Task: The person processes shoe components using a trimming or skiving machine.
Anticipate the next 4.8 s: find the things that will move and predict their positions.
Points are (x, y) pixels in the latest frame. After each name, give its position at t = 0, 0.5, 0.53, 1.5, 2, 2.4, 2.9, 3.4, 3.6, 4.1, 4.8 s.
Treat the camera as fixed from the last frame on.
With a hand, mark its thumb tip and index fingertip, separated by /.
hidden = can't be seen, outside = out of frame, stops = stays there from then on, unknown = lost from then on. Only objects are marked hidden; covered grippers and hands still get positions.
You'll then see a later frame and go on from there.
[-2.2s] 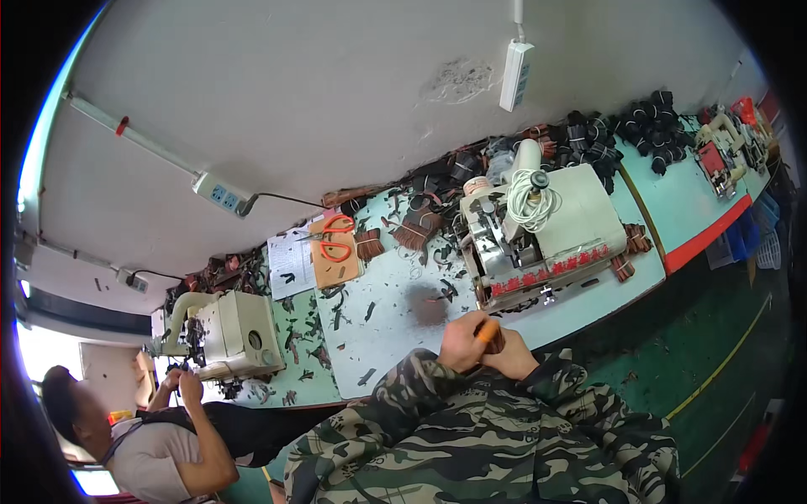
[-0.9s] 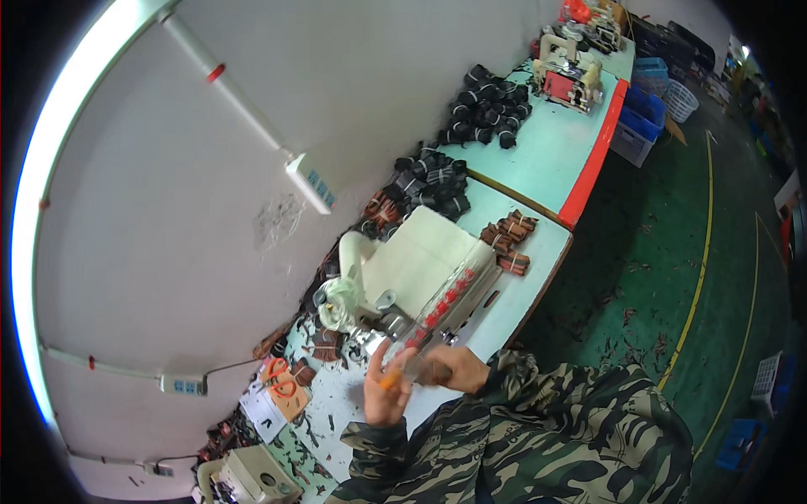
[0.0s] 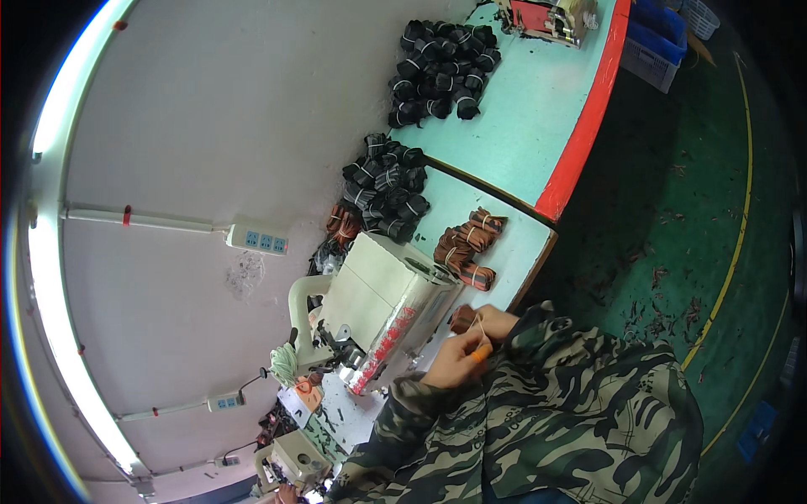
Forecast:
stack of brown leather pieces: (464, 320) (482, 284) (484, 275) (484, 211) (480, 206) stops
white rubber band: (479, 326) (490, 287) (491, 279) (481, 211) stops
stack of brown leather pieces: (312, 377) (312, 377) (312, 377) (312, 377) (312, 377) (312, 377) (312, 377) (333, 390) (366, 384) (414, 411) (452, 417)
white rubber band: (313, 373) (313, 373) (313, 373) (313, 373) (313, 373) (313, 373) (313, 373) (336, 386) (370, 384) (416, 409) (438, 401)
left hand: (482, 345)/(482, 349) (481, 323)/(476, 311) (483, 318)/(477, 303) (421, 392)/(421, 391) (395, 389)/(401, 389) (406, 378)/(411, 377) (337, 374)/(331, 374) (349, 385)/(330, 381) (383, 385)/(363, 374) (427, 406)/(416, 394) (449, 400)/(447, 405)
right hand: (467, 331)/(465, 327) (487, 307)/(482, 306) (489, 293)/(486, 288) (489, 219)/(494, 206) (473, 325)/(474, 317) (439, 348)/(449, 344) (458, 336)/(464, 328) (444, 341)/(450, 328) (445, 335)/(453, 324) (419, 345)/(435, 337) (442, 385)/(439, 401)

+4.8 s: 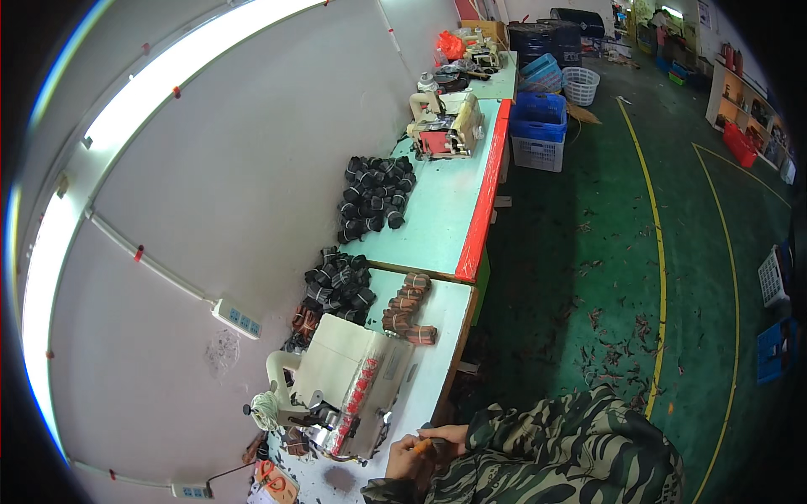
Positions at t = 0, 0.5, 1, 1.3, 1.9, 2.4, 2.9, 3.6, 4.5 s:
stack of brown leather pieces: (434, 450) (440, 432) (417, 434) (371, 489) (356, 491) (353, 494) (339, 492) (323, 481) (310, 476)
white rubber band: (417, 457) (434, 434) (364, 453) (335, 458) (326, 457) (319, 457) (319, 457) hidden hidden
left hand: (427, 444)/(427, 451) (444, 437)/(439, 446) (378, 476)/(378, 485) (334, 456)/(338, 457) (320, 441)/(311, 439) (361, 447)/(345, 436) outside (364, 488)/(346, 485) (362, 487)/(364, 489)
right hand: (417, 436)/(418, 454) (420, 419)/(424, 432) (418, 444)/(423, 412) (398, 490)/(369, 471) (394, 489)/(365, 476) (393, 492)/(369, 484) (375, 488)/(350, 481) (372, 482)/(359, 469) (364, 488)/(357, 480)

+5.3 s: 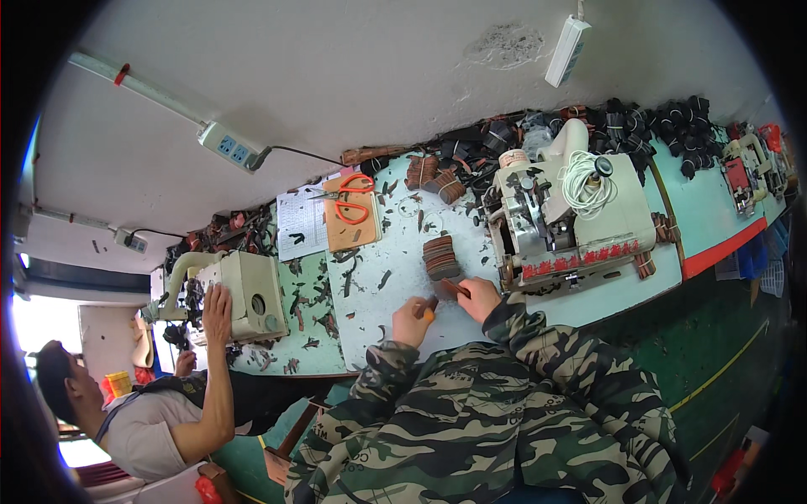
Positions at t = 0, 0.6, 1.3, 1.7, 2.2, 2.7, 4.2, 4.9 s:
small stack of brown leather pieces: (446, 291) (451, 299) (460, 259) (463, 219) (458, 213) (439, 235) (525, 278) (519, 259)
left hand: (426, 311)/(427, 306) (445, 312)/(438, 285) (471, 263)/(466, 267) (471, 217)/(471, 217) (468, 212)/(470, 220) (446, 232)/(442, 226) (522, 264)/(525, 276) (525, 239)/(522, 248)
right hand: (453, 300)/(454, 289) (456, 308)/(456, 295) (548, 302)/(554, 296) (557, 291)/(564, 283) (557, 289)/(565, 283) (541, 275)/(551, 276) (540, 271)/(541, 272) (561, 251)/(559, 244)

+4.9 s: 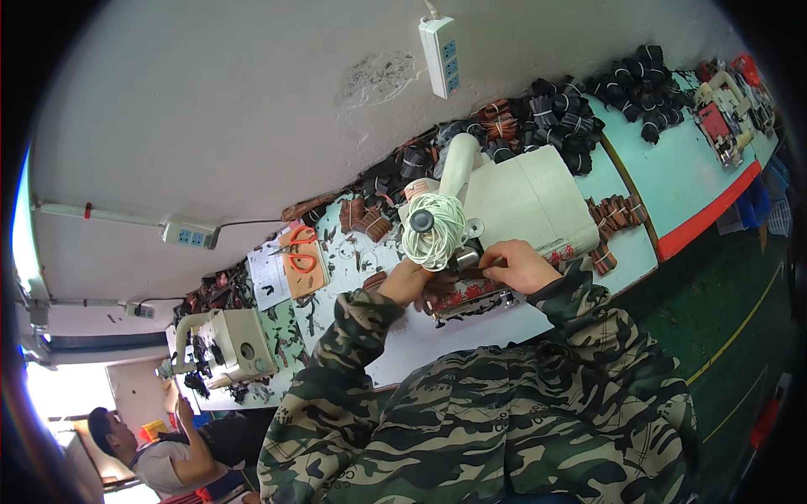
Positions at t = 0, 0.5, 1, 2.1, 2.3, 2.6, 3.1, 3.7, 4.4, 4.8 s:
small stack of brown leather pieces: (440, 287) (445, 288) (447, 290) (440, 286) (450, 283) (482, 278) (513, 232) (527, 241) (480, 284) (470, 287)
left hand: (441, 268)/(445, 274) (439, 273)/(444, 276) (436, 273)/(441, 282) (428, 276)/(434, 280) (431, 271)/(439, 280) (435, 274)/(440, 278) (491, 295)/(486, 271) (522, 240)/(518, 216) (475, 281)/(472, 275) (469, 300)/(458, 283)
right hand: (484, 271)/(483, 263) (482, 276)/(477, 265) (481, 272)/(479, 261) (490, 275)/(487, 264) (484, 268)/(482, 256) (488, 276)/(485, 265) (522, 242)/(524, 227) (532, 248)/(536, 237) (483, 306)/(480, 282) (467, 294)/(473, 265)

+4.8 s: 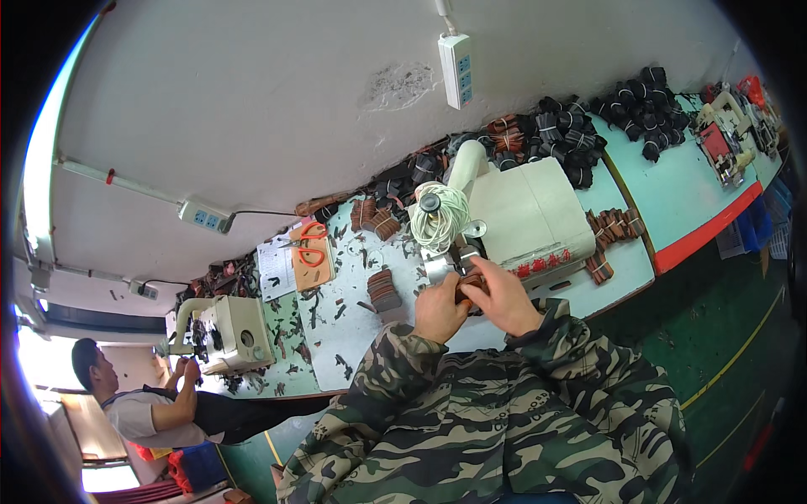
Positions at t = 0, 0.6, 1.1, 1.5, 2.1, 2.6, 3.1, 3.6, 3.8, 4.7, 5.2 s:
small stack of brown leather pieces: (470, 286) (459, 299) (448, 295) (450, 287) (451, 282) (457, 286) (443, 281) (475, 271) (481, 275) (480, 284) (486, 278)
left hand: (468, 300)/(459, 283) (444, 286)/(461, 285) (435, 279)/(447, 291) (438, 271)/(450, 281) (438, 272)/(444, 277) (439, 272)/(447, 281) (429, 272)/(436, 281) (427, 271)/(439, 275) (431, 272)/(440, 277) (436, 284)/(439, 284) (434, 275)/(437, 283)
right hand: (467, 291)/(473, 264) (465, 290)/(467, 286) (455, 284)/(463, 289) (473, 268)/(477, 259) (482, 275)/(481, 268) (476, 272)/(476, 266) (486, 270)/(486, 260) (489, 273)/(485, 262) (489, 279)/(485, 269) stops

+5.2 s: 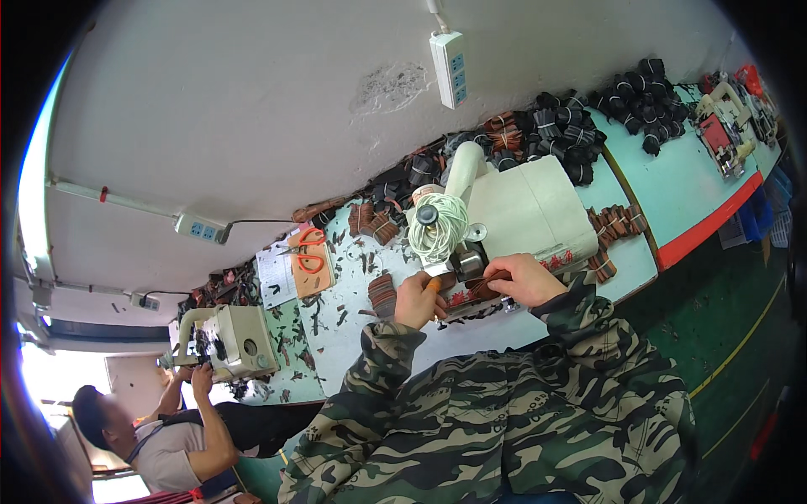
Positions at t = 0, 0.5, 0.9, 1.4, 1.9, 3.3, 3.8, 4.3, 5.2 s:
small stack of brown leather pieces: (488, 282) (499, 240) (518, 239) (523, 220) (524, 222) (539, 209) stops
small stack of brown leather pieces: hidden hidden hidden hidden hidden (395, 302) (429, 334) (516, 245) (512, 259)
left hand: (435, 280)/(438, 288) (468, 292)/(470, 297) (522, 273)/(506, 248) (416, 312)/(415, 305) (441, 319)/(446, 321) (396, 313)/(384, 300) (425, 341)/(419, 329) (508, 282)/(500, 268) (506, 264)/(502, 261)
right hand: (492, 286)/(488, 277) (504, 258)/(502, 240) (521, 258)/(522, 247) (528, 238)/(529, 231) (530, 240)/(533, 230) (538, 242)/(539, 227) (455, 336)/(446, 316) (520, 260)/(525, 243) (520, 275)/(519, 263)

